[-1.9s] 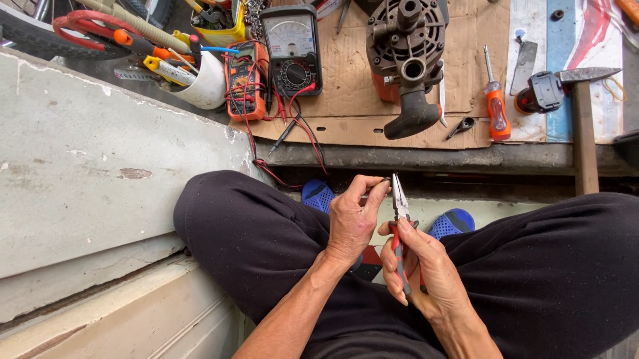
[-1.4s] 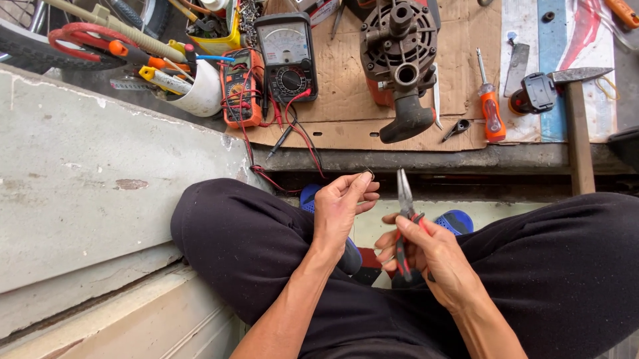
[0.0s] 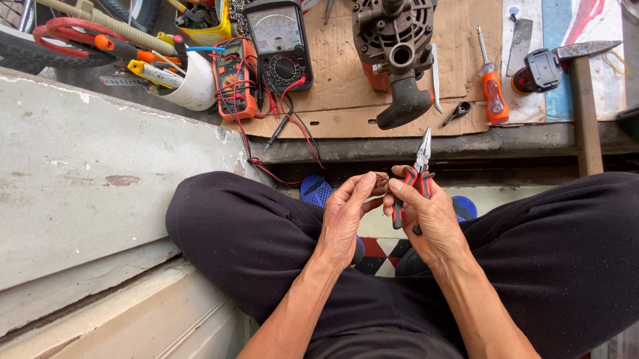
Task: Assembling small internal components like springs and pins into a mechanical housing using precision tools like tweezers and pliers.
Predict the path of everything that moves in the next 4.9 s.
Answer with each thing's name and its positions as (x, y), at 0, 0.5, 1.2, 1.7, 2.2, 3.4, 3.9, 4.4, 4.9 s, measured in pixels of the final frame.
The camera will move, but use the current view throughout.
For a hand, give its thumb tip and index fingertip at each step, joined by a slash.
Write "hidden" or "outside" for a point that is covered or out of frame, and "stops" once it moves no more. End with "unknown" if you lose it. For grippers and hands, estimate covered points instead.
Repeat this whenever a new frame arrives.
red and grey needle-nose pliers: (417, 177) (418, 177) (417, 181) (421, 182) (587, 75) (544, 30) (542, 37) (539, 42) (535, 46)
small wire torsion spring: (384, 182) (385, 184) (391, 180) (375, 169) (336, 107) (326, 101) stops
left hand: (374, 177)/(385, 173) (377, 180)/(378, 178) (400, 196)/(396, 176) (379, 179)/(374, 164) (344, 111)/(341, 105) (353, 65)/(365, 75) (366, 70)/(372, 78) (370, 82)/(370, 73) (363, 82)/(374, 84)
right hand: (394, 185)/(396, 169) (393, 186)/(397, 168) (397, 183)/(395, 171) (402, 184)/(395, 175) (548, 95)/(540, 98) (534, 47)/(554, 61) (533, 56)/(554, 74) (533, 58)/(553, 80) (524, 62)/(541, 68)

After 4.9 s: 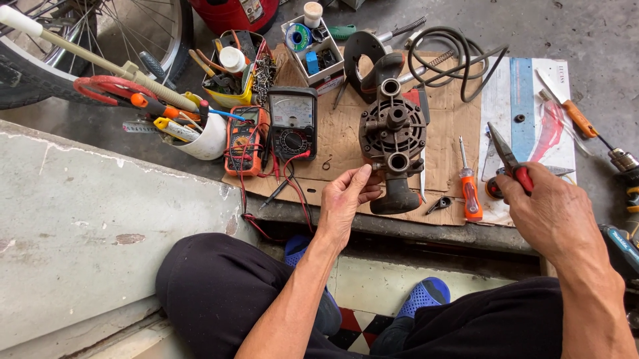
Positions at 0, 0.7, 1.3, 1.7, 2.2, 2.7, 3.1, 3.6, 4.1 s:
red and grey needle-nose pliers: (515, 170) (502, 165) (491, 150) (490, 152) (480, 145) (503, 180) (515, 179) (561, 175) (566, 180)
right hand: (505, 182)/(518, 187) (465, 169)/(471, 181) (449, 153)/(454, 157) (450, 153)/(455, 159) (447, 144)/(449, 153) (493, 169)/(489, 186) (514, 171)/(522, 177) (542, 163)/(563, 163) (507, 179)/(518, 170)

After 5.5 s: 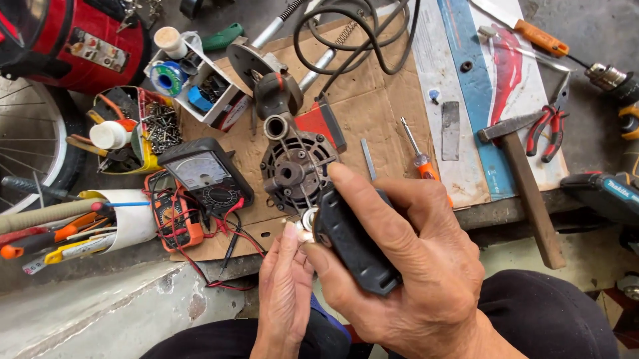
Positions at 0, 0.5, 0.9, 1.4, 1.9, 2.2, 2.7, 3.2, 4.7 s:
black headlamp with orange rim: (352, 234) (368, 222) (371, 233) (358, 238) (336, 242) (336, 238) (329, 249) (325, 246) (333, 294)
right hand: (318, 244)/(344, 173) (334, 236)/(362, 159) (335, 251)/(361, 171) (330, 257)/(344, 182) (312, 261)/(325, 188) (318, 259)/(326, 187) (307, 266)/(318, 199) (309, 265)/(313, 197) (309, 309)/(314, 253)

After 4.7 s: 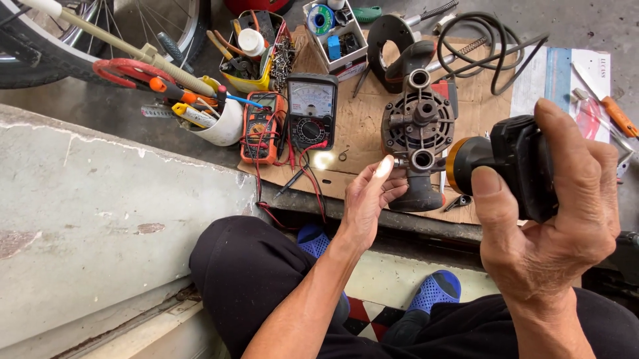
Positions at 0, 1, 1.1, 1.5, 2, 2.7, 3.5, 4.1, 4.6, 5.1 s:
black headlamp with orange rim: (504, 168) (528, 163) (530, 160) (542, 162) (536, 161) (506, 160) (485, 181) (509, 190) (507, 192) (493, 189)
small silver metal bolt: (396, 162) (399, 161) (399, 161) (393, 162) (390, 160) (400, 163) (405, 176) (401, 171) stops
left hand: (386, 165)/(394, 164) (390, 163)/(394, 165) (391, 164)/(394, 159) (386, 160)/(390, 166) (386, 162)/(388, 162) (393, 170)/(396, 162) (397, 184)/(403, 172) (392, 174)/(398, 178) stops
right hand: (485, 170)/(543, 110) (503, 168)/(570, 110) (501, 169)/(565, 111) (508, 170)/(569, 119) (498, 175)/(556, 120) (484, 167)/(535, 108) (461, 180)/(515, 128) (478, 185)/(540, 136) (475, 186)/(541, 139) (466, 185)/(523, 137)

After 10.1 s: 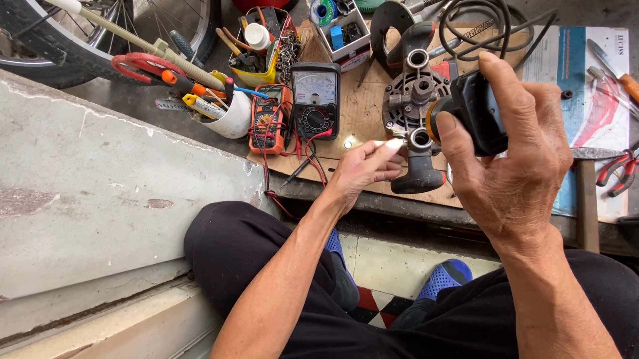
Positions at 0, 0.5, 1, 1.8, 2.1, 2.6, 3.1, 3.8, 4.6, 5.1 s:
left hand: (392, 147)/(399, 151) (390, 149)/(396, 144) (390, 145)/(396, 153) (388, 144)/(395, 153) (391, 151)/(396, 147) (391, 147)/(396, 150) (391, 151)/(396, 148) (392, 147)/(381, 159) (389, 150)/(380, 156) (389, 150)/(388, 146)

